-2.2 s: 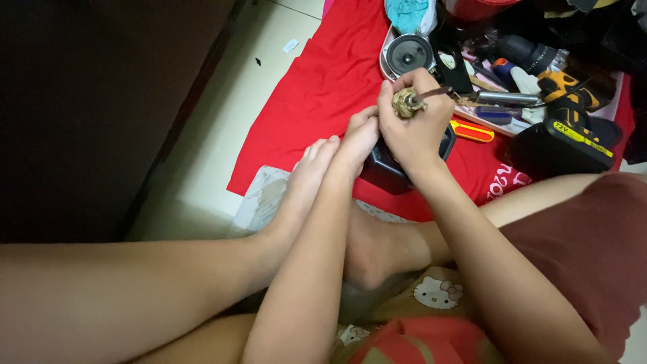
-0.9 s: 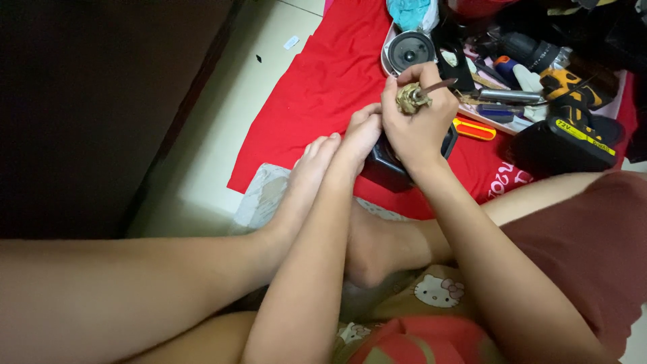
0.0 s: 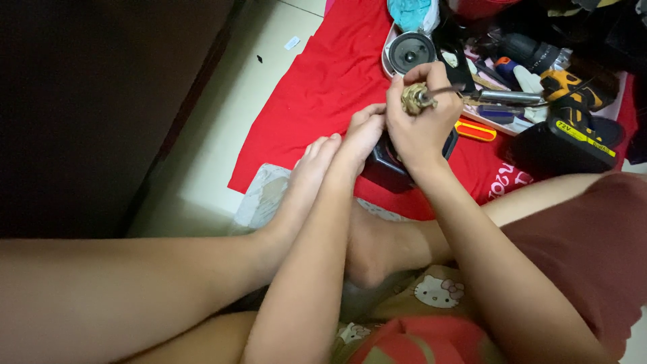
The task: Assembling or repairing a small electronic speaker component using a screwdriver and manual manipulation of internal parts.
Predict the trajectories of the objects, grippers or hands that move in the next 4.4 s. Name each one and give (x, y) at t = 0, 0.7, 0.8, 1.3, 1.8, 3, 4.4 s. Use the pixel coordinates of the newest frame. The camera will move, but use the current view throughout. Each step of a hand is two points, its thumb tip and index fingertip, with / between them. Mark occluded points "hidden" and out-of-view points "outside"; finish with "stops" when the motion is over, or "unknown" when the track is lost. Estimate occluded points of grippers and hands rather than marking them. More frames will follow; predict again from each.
screwdriver with tan wrapped handle: (417, 98) (413, 99) (414, 99) (417, 97) (442, 125) (414, 137) (421, 138)
right hand: (399, 80)/(408, 82) (393, 81)/(404, 81) (396, 81)/(405, 80) (400, 84)/(406, 86) (403, 102)/(406, 112) (378, 129)/(385, 135) (399, 128)/(403, 133)

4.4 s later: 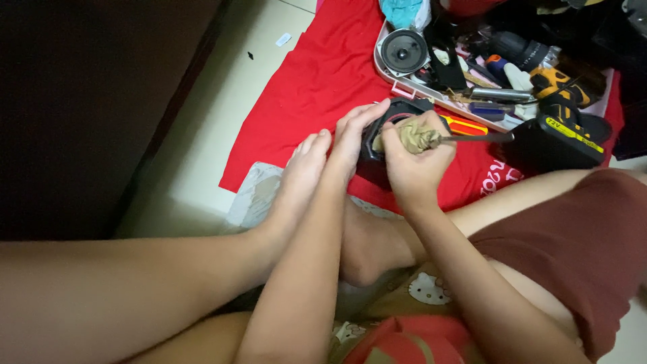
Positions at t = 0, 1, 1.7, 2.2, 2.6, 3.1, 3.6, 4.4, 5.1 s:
screwdriver with tan wrapped handle: (417, 136) (419, 134) (422, 130) (423, 123) (418, 128) (447, 129) (434, 149) (486, 140) (471, 149)
left hand: (385, 104)/(380, 106) (384, 106)/(380, 109) (386, 107)/(380, 110) (387, 105)/(380, 108) (386, 105)/(380, 108) (388, 106)/(381, 108) (386, 107)/(381, 110) (410, 198)/(439, 111) (429, 146)/(441, 117)
right hand: (394, 127)/(399, 132) (381, 155)/(395, 145) (381, 148)/(397, 142) (382, 136)/(397, 134) (383, 145)/(397, 140) (411, 151)/(430, 145) (413, 168)/(428, 161) (451, 140)/(463, 144) (443, 130)/(447, 143)

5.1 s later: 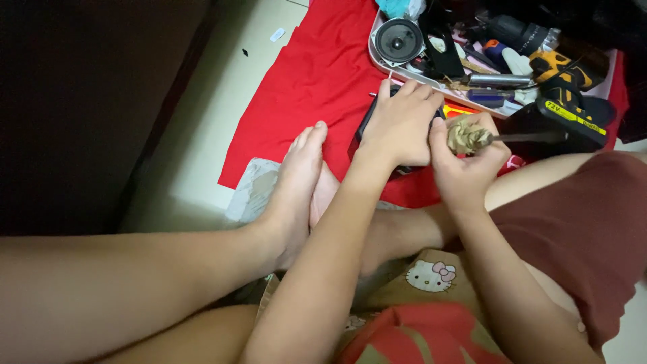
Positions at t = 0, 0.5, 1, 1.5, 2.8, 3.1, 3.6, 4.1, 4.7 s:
screwdriver with tan wrapped handle: (468, 136) (461, 138) (459, 141) (457, 141) (458, 141) (458, 141) (483, 172) (468, 170) (452, 160)
left hand: (426, 135)/(438, 105) (431, 120)/(441, 104) (441, 122)/(438, 108) (435, 122)/(436, 108) (434, 123)/(436, 106) (434, 121)/(437, 107) (443, 136)/(444, 92) (446, 109)/(436, 102) (443, 106)/(433, 100)
right hand: (439, 118)/(443, 131) (437, 113)/(440, 123) (433, 117)/(435, 128) (436, 112)/(439, 118) (444, 110)/(447, 116) (440, 115)/(443, 118) (456, 132)/(474, 133) (440, 141)/(451, 154) (425, 138)/(434, 145)

